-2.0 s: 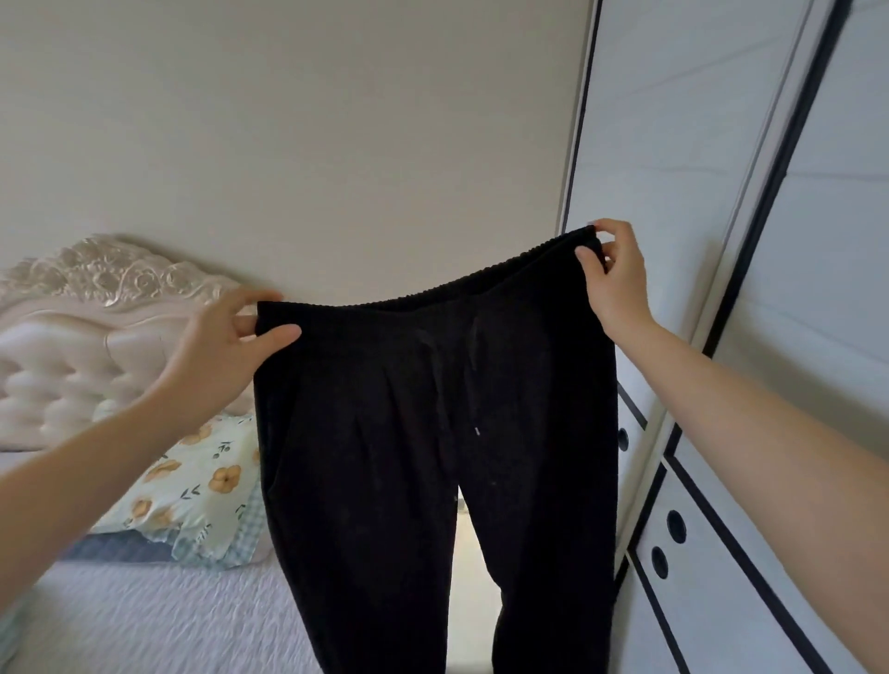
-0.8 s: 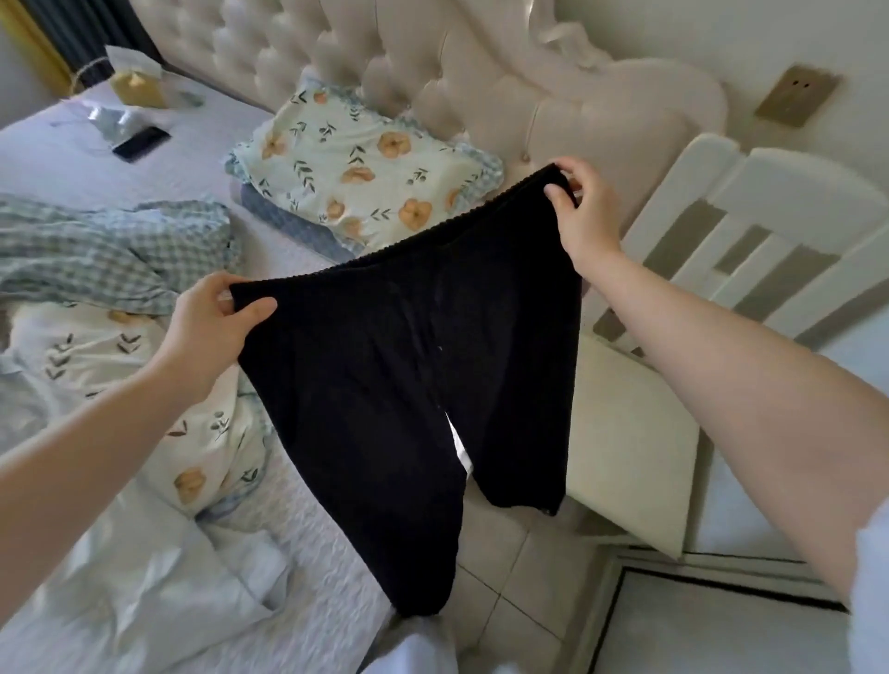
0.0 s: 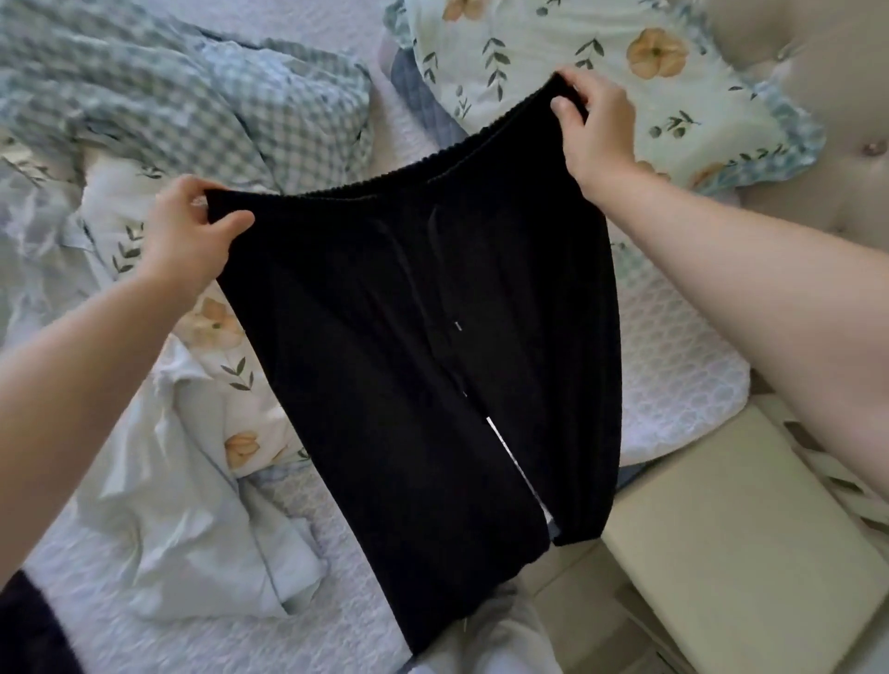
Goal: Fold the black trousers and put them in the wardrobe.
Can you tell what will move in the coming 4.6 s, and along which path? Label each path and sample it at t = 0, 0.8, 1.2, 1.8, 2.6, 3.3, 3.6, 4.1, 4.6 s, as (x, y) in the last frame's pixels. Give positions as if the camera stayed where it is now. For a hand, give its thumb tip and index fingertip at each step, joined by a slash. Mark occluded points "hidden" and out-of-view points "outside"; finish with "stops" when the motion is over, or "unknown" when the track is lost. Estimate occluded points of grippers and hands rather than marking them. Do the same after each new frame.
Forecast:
black trousers: (444, 368) (364, 308) (361, 318) (349, 330) (321, 383) (346, 385) (347, 383) (351, 382) (346, 370)
left hand: (252, 208)/(233, 192) (165, 195)/(146, 193) (183, 208)/(164, 215) (188, 232)/(168, 238) (194, 267)/(185, 256) (196, 281)/(194, 265) (199, 275)/(203, 262) (232, 288)/(232, 269) (208, 240)/(212, 236)
right hand: (561, 104)/(560, 75) (376, 100)/(379, 96) (384, 153)/(399, 186) (318, 176)/(307, 186) (208, 309)/(190, 292) (310, 248)/(297, 244) (308, 257)/(303, 247) (324, 261)/(309, 273) (295, 208)/(294, 188)

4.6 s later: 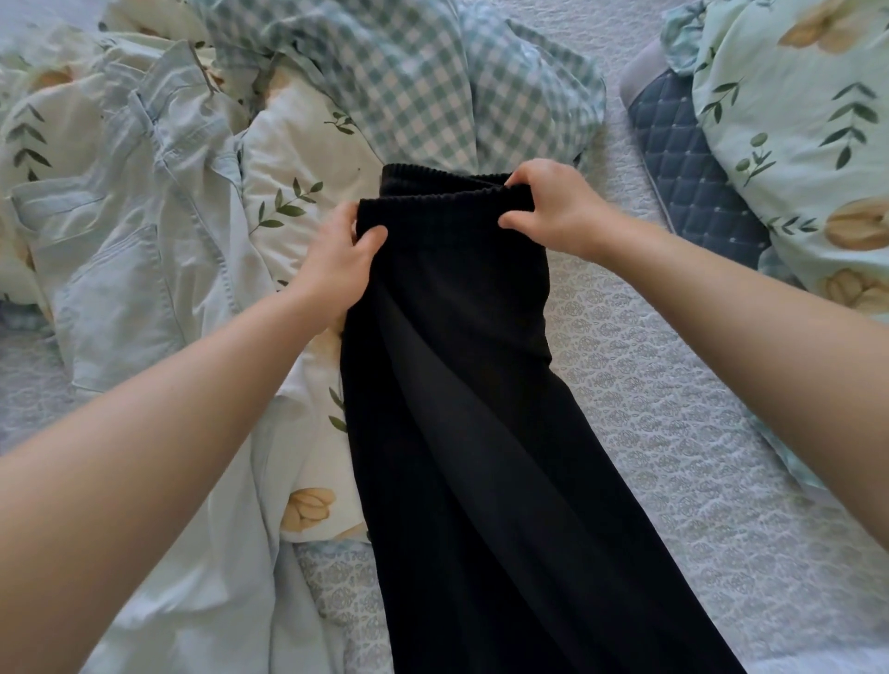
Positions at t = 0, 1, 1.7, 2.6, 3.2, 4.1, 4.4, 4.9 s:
black trousers: (486, 459) (468, 393) (481, 477) (506, 501) (519, 531) (487, 535) (486, 558) (485, 570)
left hand: (380, 222)/(384, 218) (357, 154)/(341, 155) (388, 338)/(362, 311) (560, 613)/(545, 610) (553, 664)/(565, 648) outside outside outside
right hand: (501, 217)/(506, 191) (467, 145)/(479, 116) (502, 442)/(513, 408) outside/(633, 650) outside outside outside outside

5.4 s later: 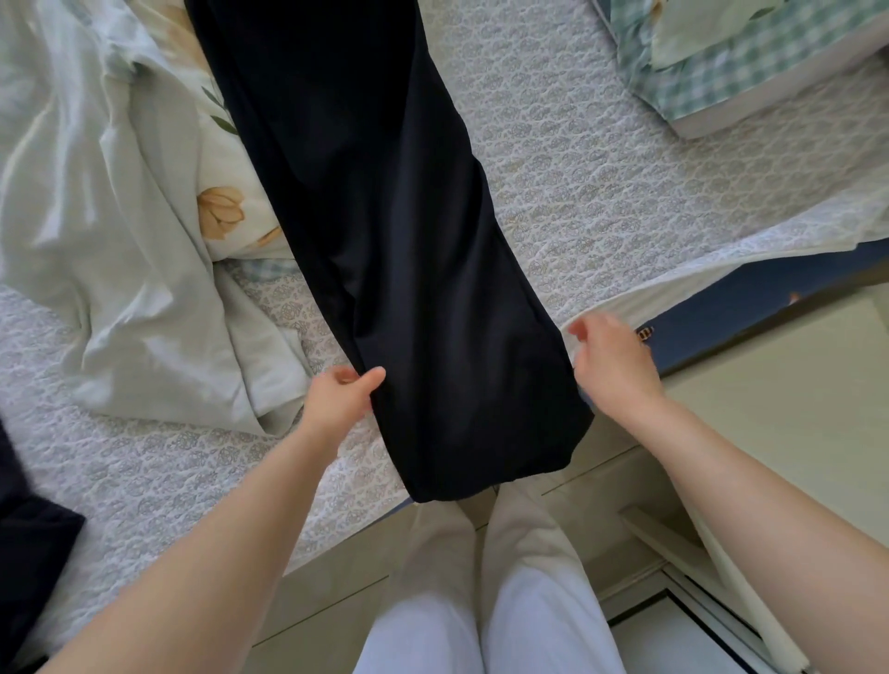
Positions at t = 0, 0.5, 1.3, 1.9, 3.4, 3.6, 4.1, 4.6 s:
black trousers: (389, 215) (395, 214) (386, 211) (392, 213) (368, 161) (360, 133) (373, 146) (383, 175)
left hand: (382, 369)/(373, 380) (438, 416)/(432, 392) (435, 433)/(437, 423) (327, 272)/(337, 274) outside outside outside (443, 204)/(437, 160)
right hand: (587, 345)/(575, 329) (540, 374)/(562, 399) (535, 404)/(524, 395) (556, 309)/(557, 309) (459, 164)/(446, 155) (460, 166)/(434, 152) (503, 149)/(497, 151) (503, 139)/(505, 142)

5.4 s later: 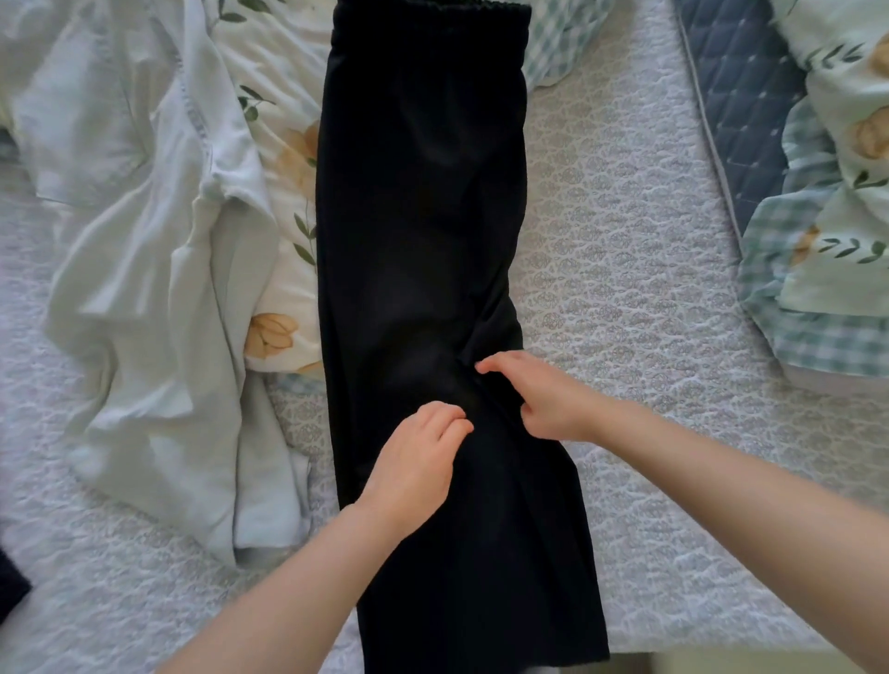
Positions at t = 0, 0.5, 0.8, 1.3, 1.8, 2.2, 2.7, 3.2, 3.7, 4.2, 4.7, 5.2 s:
black trousers: (431, 333) (440, 343) (442, 361) (457, 394) (466, 449) (465, 464) (468, 472) (471, 481) (470, 488) (469, 484) (470, 541) (481, 559)
left hand: (439, 460)/(469, 427) (448, 477)/(461, 427) (376, 550)/(355, 486) outside/(410, 642) outside outside outside outside outside outside outside outside
right hand: (528, 404)/(479, 367) (560, 357)/(554, 380) (580, 481)/(590, 529) (569, 651)/(575, 611) outside outside outside outside outside outside outside outside

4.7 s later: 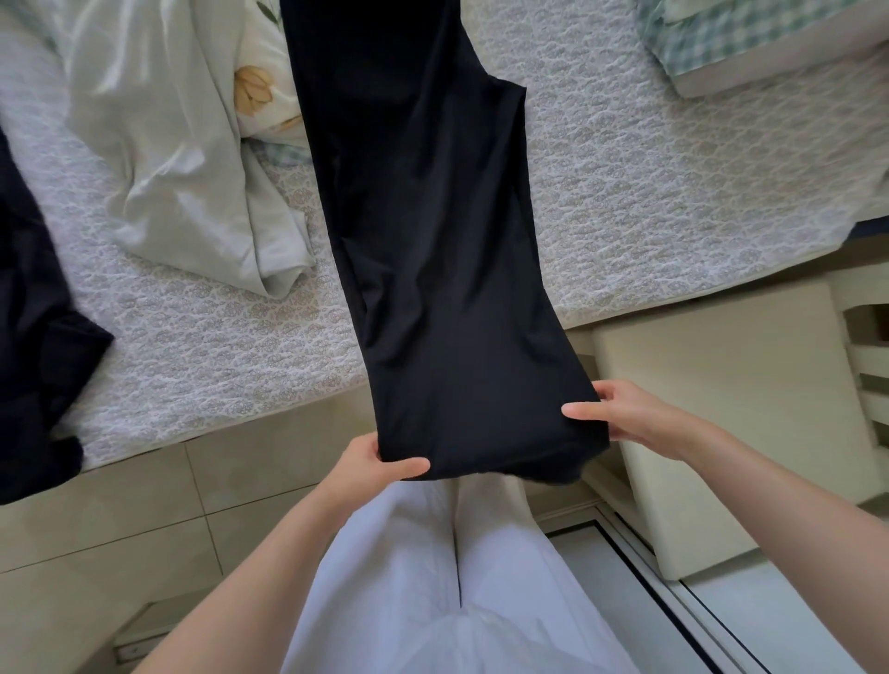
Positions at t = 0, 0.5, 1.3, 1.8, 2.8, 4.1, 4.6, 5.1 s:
black trousers: (424, 188) (433, 195) (425, 175) (419, 163) (420, 170) (412, 153) (400, 129) (398, 148)
left hand: (427, 462)/(425, 440) (426, 476)/(429, 457) (385, 322)/(382, 330) (392, 321)/(386, 315) (379, 359)/(376, 358) (487, 210)/(488, 200) (475, 204)/(478, 193) (475, 178)/(473, 160)
right hand: (562, 413)/(554, 405) (564, 437)/(550, 413) (561, 292)/(560, 301) (529, 280)/(531, 277) (533, 313)/(527, 304) (507, 89)/(522, 91) (470, 96)/(478, 94) (423, 86)/(434, 134)

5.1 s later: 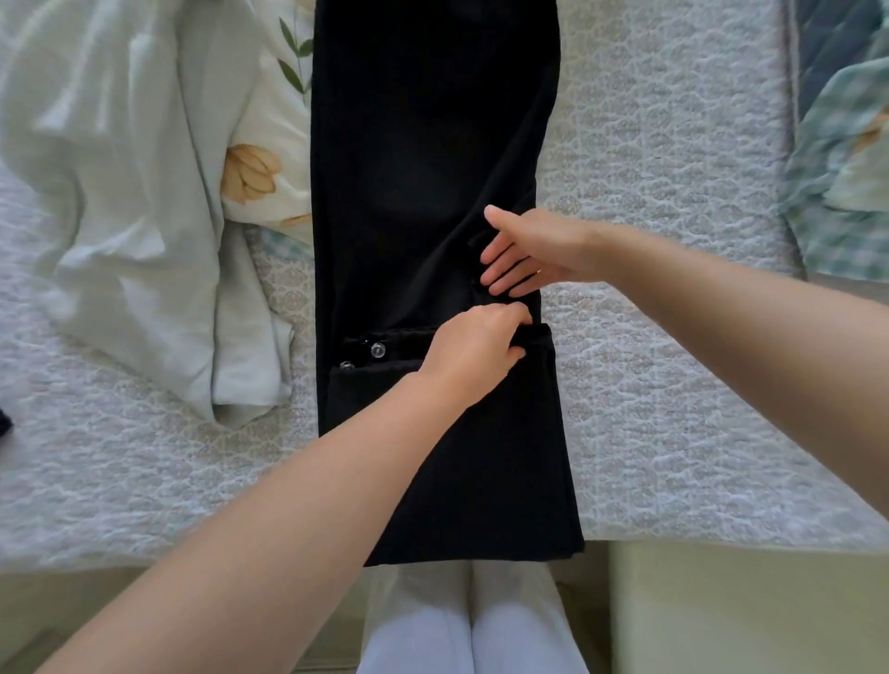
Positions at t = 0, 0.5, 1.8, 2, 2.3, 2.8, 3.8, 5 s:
black trousers: (431, 278) (430, 276) (445, 292) (469, 313) (474, 281) (478, 295) stops
left hand: (522, 345)/(525, 317) (473, 353)/(471, 313) (352, 460)/(421, 454) (383, 414)/(400, 423) (393, 393)/(401, 394) (388, 443)/(399, 440) (356, 317)/(339, 287) (347, 322)/(432, 316)
right hand: (484, 213)/(483, 266) (569, 362)/(509, 341) (555, 442)/(498, 434) (577, 384)/(556, 392) (584, 357)/(563, 372) (603, 416)/(584, 407) (611, 350)/(636, 298) (583, 330)/(532, 314)

